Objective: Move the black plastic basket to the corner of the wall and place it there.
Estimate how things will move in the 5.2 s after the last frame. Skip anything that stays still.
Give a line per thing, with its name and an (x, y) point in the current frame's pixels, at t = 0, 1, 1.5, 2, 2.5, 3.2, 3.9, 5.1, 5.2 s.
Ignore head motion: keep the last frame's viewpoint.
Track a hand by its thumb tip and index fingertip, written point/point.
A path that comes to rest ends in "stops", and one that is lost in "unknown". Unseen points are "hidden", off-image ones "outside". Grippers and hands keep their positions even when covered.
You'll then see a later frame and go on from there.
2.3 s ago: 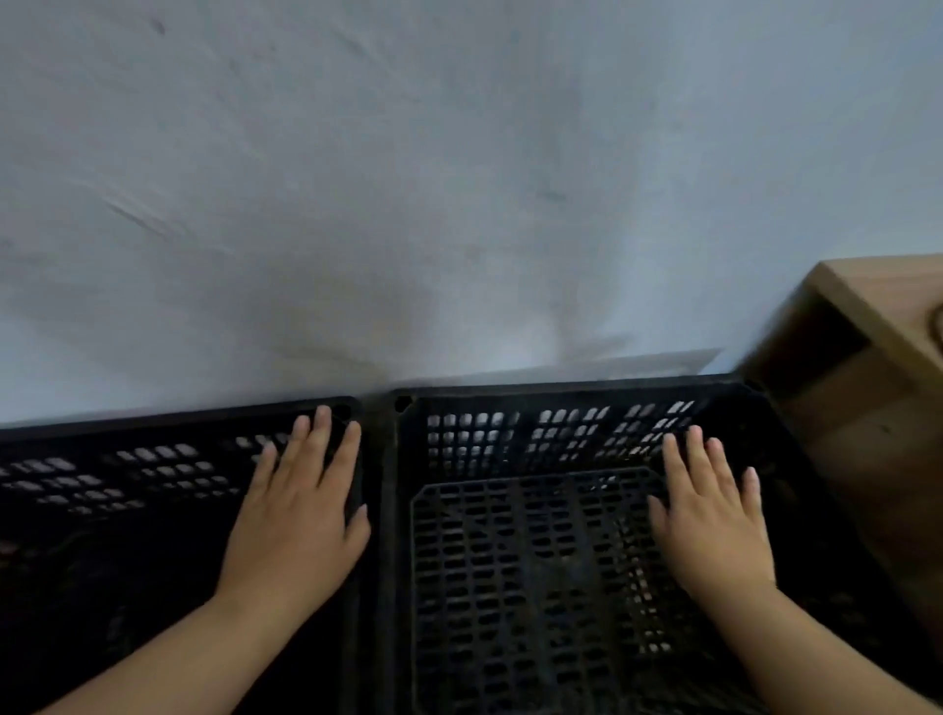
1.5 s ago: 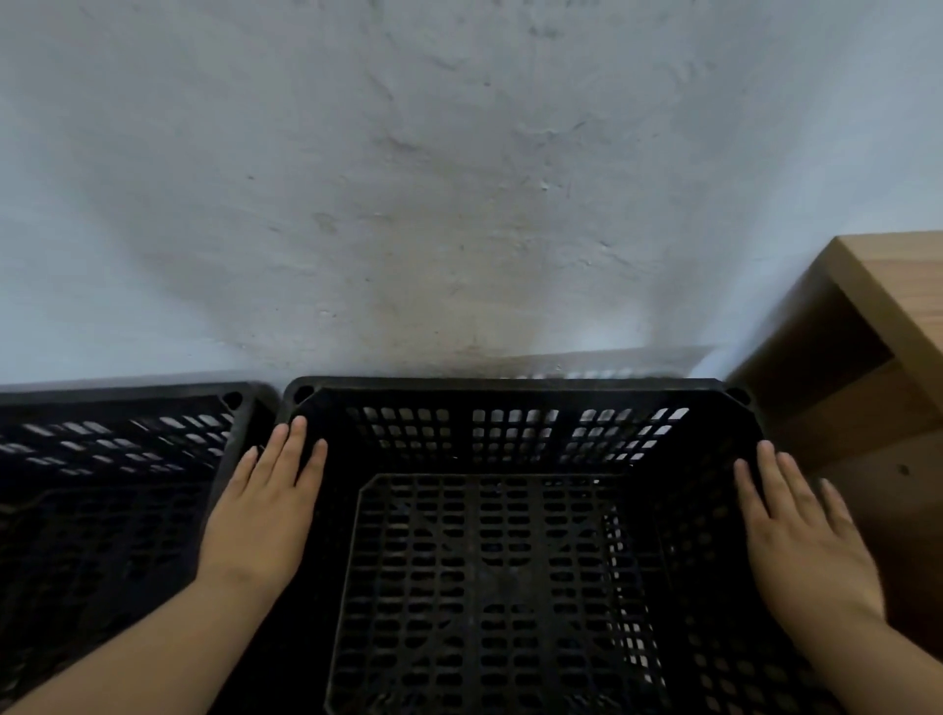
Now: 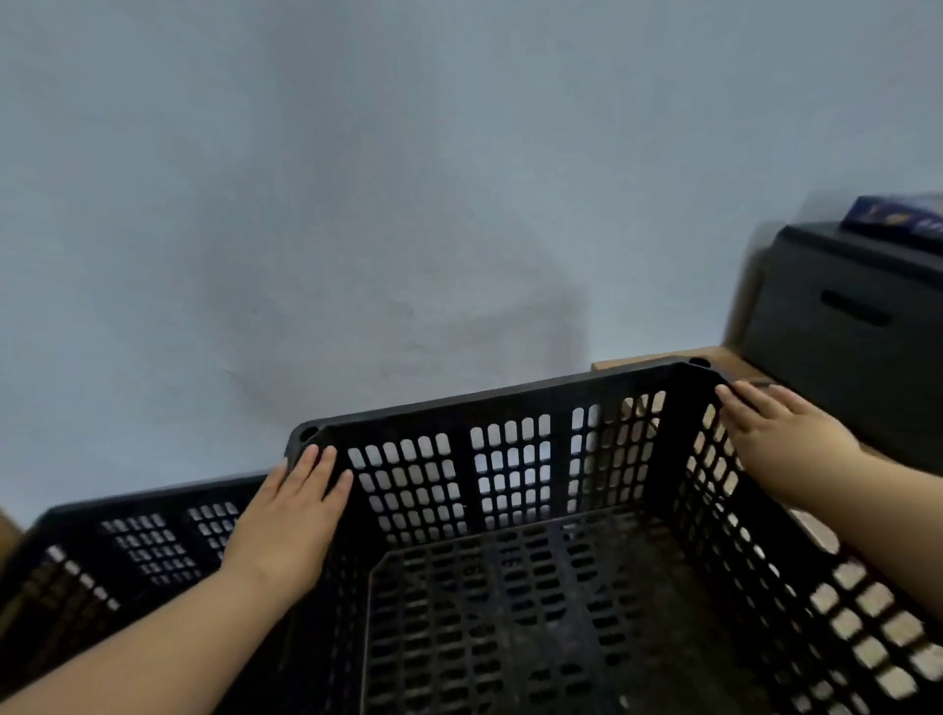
black plastic basket: (567, 568) (175, 378) (37, 460) (61, 470) (38, 497) (52, 500) (54, 506) (74, 501) (76, 501)
left hand: (307, 520)/(352, 444) outside outside outside outside outside outside outside outside
right hand: (730, 430)/(707, 391) (384, 305)/(367, 256) (261, 392)/(271, 355) (244, 404)/(256, 360) (254, 422)/(258, 371) (259, 426)/(263, 372) (263, 437)/(261, 378) (258, 426)/(260, 370) (263, 428)/(261, 373)

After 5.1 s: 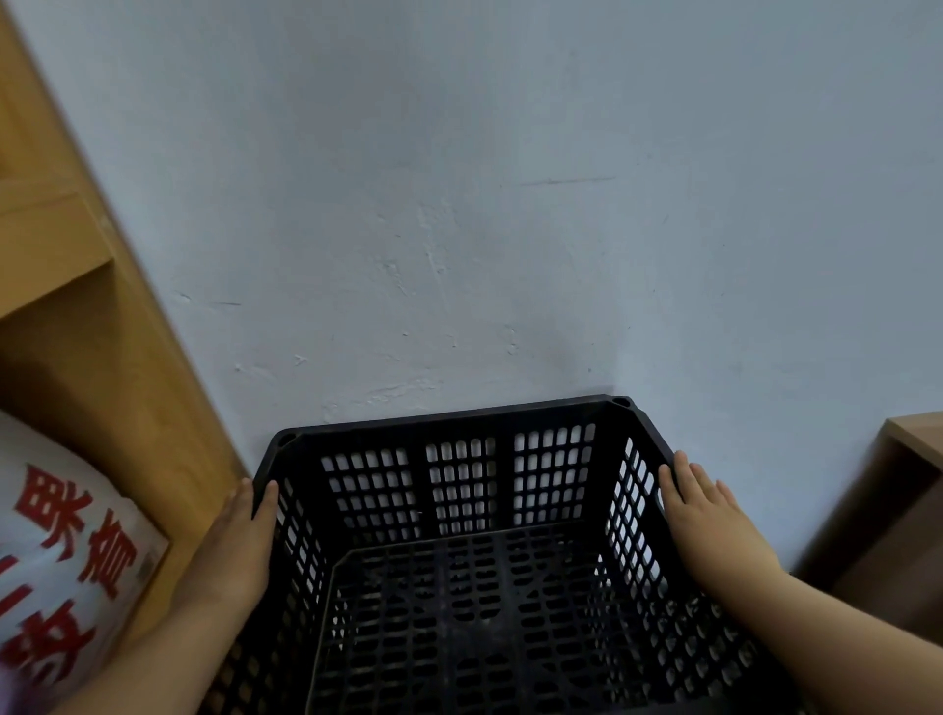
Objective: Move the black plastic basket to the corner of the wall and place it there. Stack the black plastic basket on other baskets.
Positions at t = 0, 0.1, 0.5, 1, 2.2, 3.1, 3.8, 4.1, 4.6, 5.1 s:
black plastic basket: (471, 582) (471, 583) (473, 570) (473, 567) (495, 569) stops
black plastic basket: outside outside outside outside outside outside (771, 705) outside outside outside
left hand: (250, 548)/(262, 469) (251, 550)/(262, 470) (251, 550)/(274, 468) (251, 549)/(278, 467) (797, 580)/(759, 519) (617, 676)/(612, 632) (631, 712)/(634, 657) outside/(660, 688) outside outside
right hand: (684, 517)/(669, 450) (688, 519)/(669, 453) (683, 534)/(665, 478) (699, 584)/(676, 499) outside (839, 679)/(816, 625) outside/(845, 655) outside/(895, 665) outside outside

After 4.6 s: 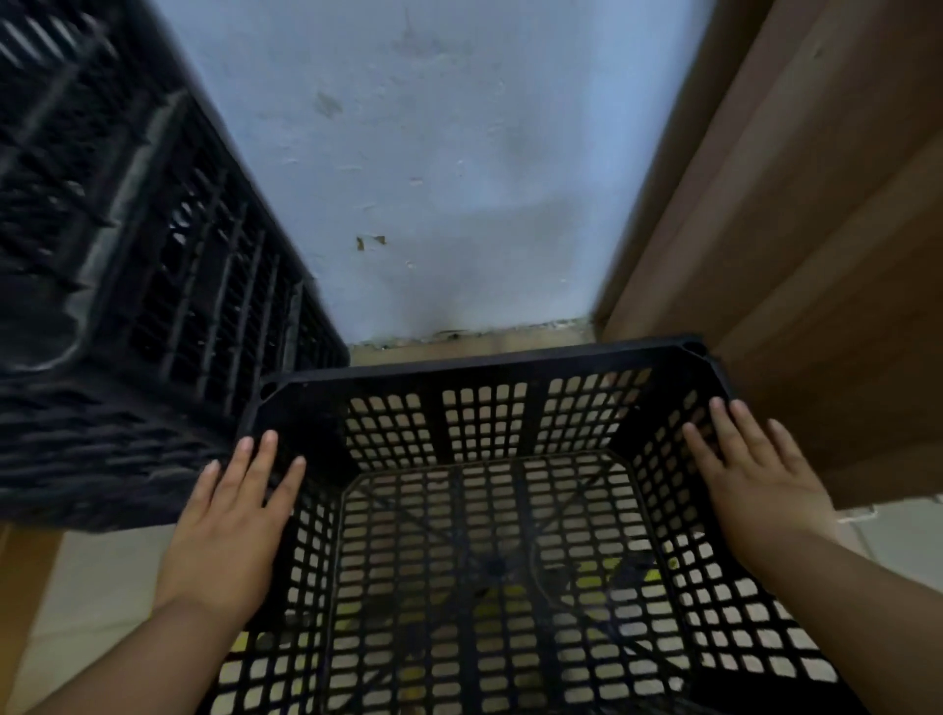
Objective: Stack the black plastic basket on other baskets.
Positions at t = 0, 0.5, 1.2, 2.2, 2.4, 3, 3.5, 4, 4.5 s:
black plastic basket: (494, 545) outside hidden hidden hidden hidden hidden hidden hidden
left hand: (249, 539)/(298, 446) outside unknown
right hand: (718, 472)/(692, 399) outside unknown

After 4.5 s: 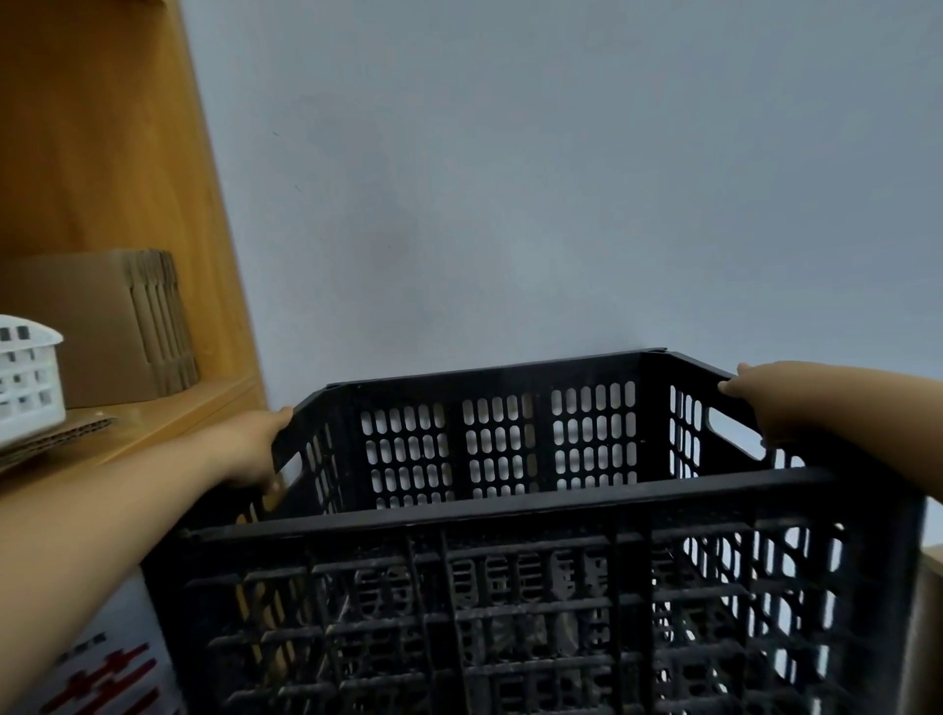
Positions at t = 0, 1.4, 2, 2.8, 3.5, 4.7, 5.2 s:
black plastic basket: (516, 545) (501, 548) (497, 547) (496, 554) (495, 559) (495, 547) (503, 537)
left hand: (271, 491)/(294, 409) (256, 496)/(275, 444) (251, 481)/(280, 404) (254, 492)/(277, 430) (253, 495)/(275, 434) (254, 489)/(283, 441) (261, 484)/(285, 437)
right hand: (761, 435)/(726, 389) (753, 418)/(702, 367) (757, 422)/(700, 370) (746, 417)/(699, 367) (751, 416)/(698, 366) (745, 413)/(695, 361) (745, 411)/(691, 355)

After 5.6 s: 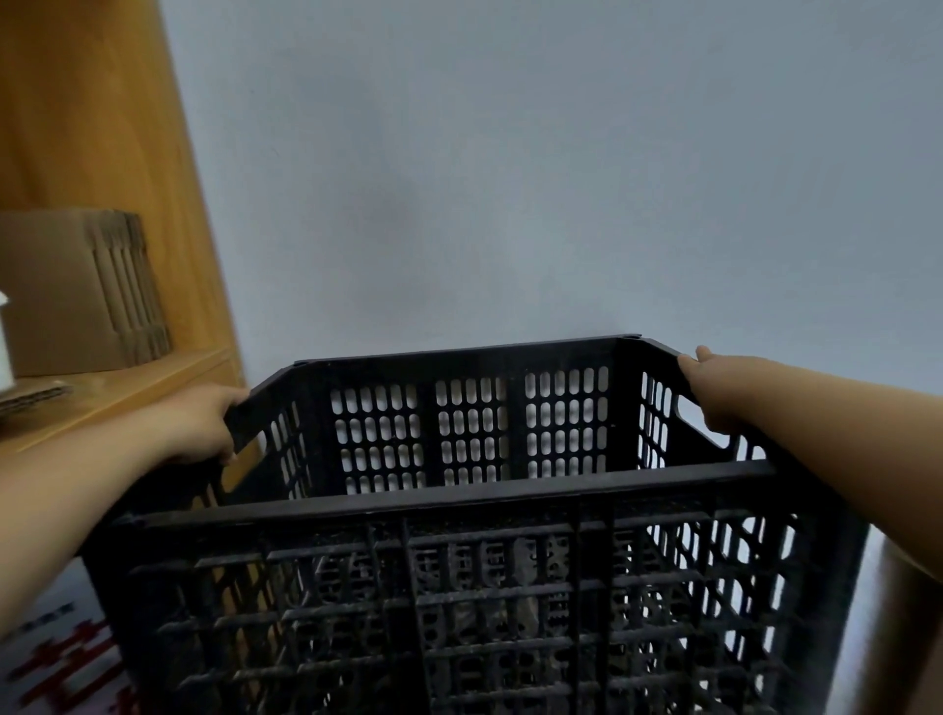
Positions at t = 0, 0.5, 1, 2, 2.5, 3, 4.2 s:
black plastic basket: (474, 528) (478, 527) (469, 531) (476, 535) (478, 535) (477, 537) (479, 502)
left hand: (226, 463)/(260, 416) (226, 464)/(254, 417) (206, 475)/(239, 430) (266, 391)/(263, 387) (245, 378)/(236, 408) (237, 388)/(220, 413) (288, 403)/(271, 372)
right hand: (729, 403)/(683, 345) (737, 400)/(690, 346) (733, 407)/(688, 347) (688, 410)/(686, 358) (701, 400)/(678, 357) (692, 393)/(681, 355) (718, 392)/(681, 355)

